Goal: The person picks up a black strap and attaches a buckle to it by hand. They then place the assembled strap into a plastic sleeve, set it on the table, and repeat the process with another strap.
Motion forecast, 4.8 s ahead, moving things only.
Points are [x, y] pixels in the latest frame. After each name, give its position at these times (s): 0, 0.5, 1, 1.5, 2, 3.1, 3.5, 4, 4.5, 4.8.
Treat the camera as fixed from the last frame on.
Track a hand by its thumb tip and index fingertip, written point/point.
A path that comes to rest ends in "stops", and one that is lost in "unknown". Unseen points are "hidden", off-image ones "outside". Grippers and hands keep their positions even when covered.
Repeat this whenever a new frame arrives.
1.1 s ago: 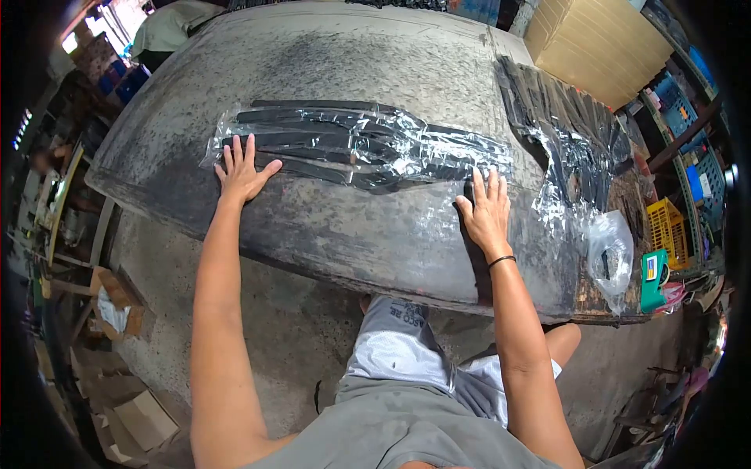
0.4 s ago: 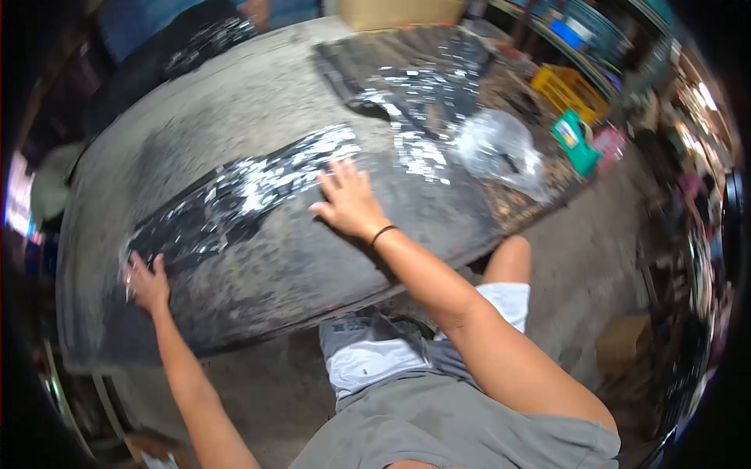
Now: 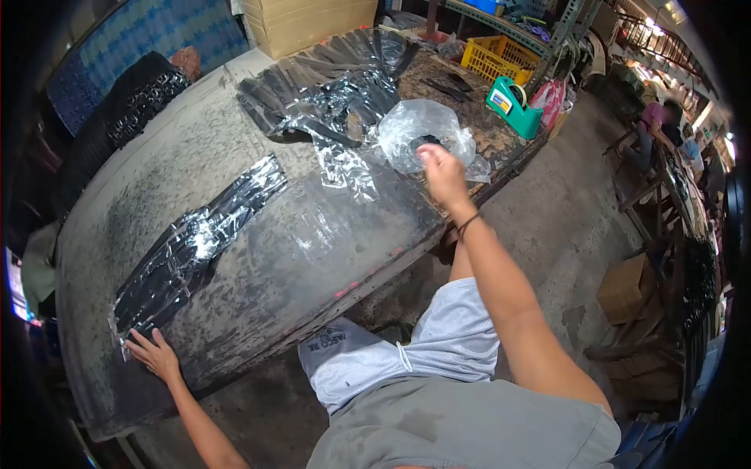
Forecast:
clear plastic bag of small parts: [422, 135] [447, 135] [453, 129] [452, 157] [454, 159] [441, 150] stops
black strap in clear sleeve: hidden hidden hidden hidden [319, 131] [311, 200] [383, 251] [322, 241] [314, 240] [312, 246]
small thin black fastener: hidden hidden hidden hidden hidden [490, 168] [463, 215] [400, 249] [404, 247] [405, 259]
left hand: [152, 330]/[130, 329] [171, 333]/[151, 330] [170, 332]/[152, 328] [208, 307]/[192, 292] [346, 147]/[352, 134] [248, 113]/[228, 107] [335, 203]/[351, 168] [343, 216]/[356, 197] [378, 244]/[385, 234] [369, 241]/[376, 229]
right hand: [421, 158]/[416, 154] [448, 153]/[452, 148] [449, 145]/[451, 137] [456, 167]/[452, 153] [461, 160]/[463, 153] [492, 184]/[494, 185] [457, 213]/[457, 204] [375, 258]/[374, 263] [380, 252]/[370, 260] [377, 267]/[371, 271]

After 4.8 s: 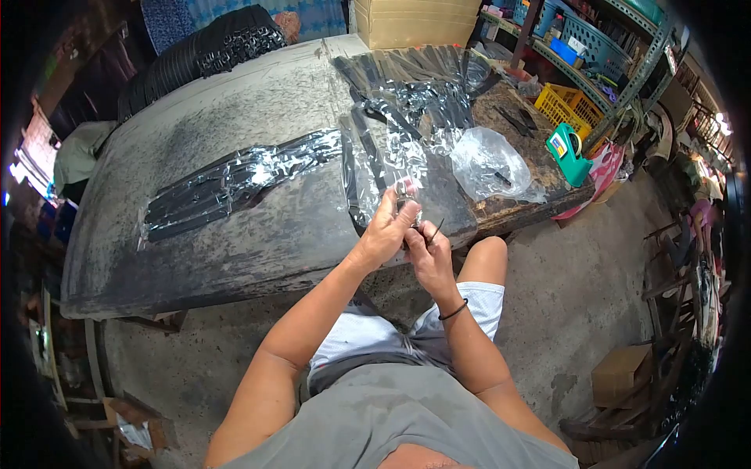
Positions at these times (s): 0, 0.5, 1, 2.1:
small thin black fastener: [435, 231] [441, 228] [467, 192] [460, 200]
left hand: [412, 201]/[420, 196] [412, 214]/[421, 217] [429, 235]/[429, 228] [427, 206]/[432, 204]
right hand: [410, 228]/[403, 232] [416, 224]/[407, 223] [447, 198]/[452, 197] [456, 206]/[459, 207]

